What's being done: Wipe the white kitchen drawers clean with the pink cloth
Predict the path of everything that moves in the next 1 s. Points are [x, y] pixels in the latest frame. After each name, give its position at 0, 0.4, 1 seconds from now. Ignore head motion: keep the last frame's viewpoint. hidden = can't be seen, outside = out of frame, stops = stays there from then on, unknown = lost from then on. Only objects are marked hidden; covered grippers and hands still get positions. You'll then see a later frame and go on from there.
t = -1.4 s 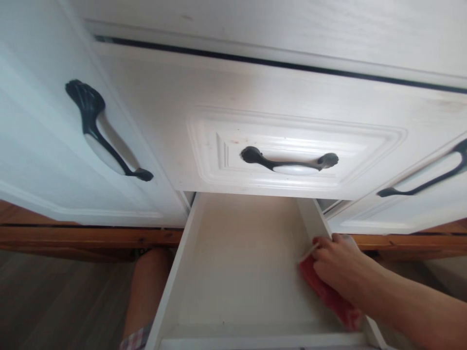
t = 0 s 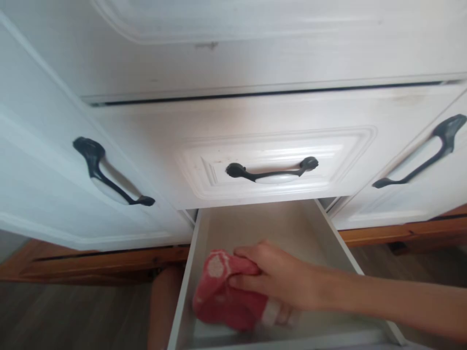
white drawer with black handle: [274, 282] [271, 253] [263, 221]

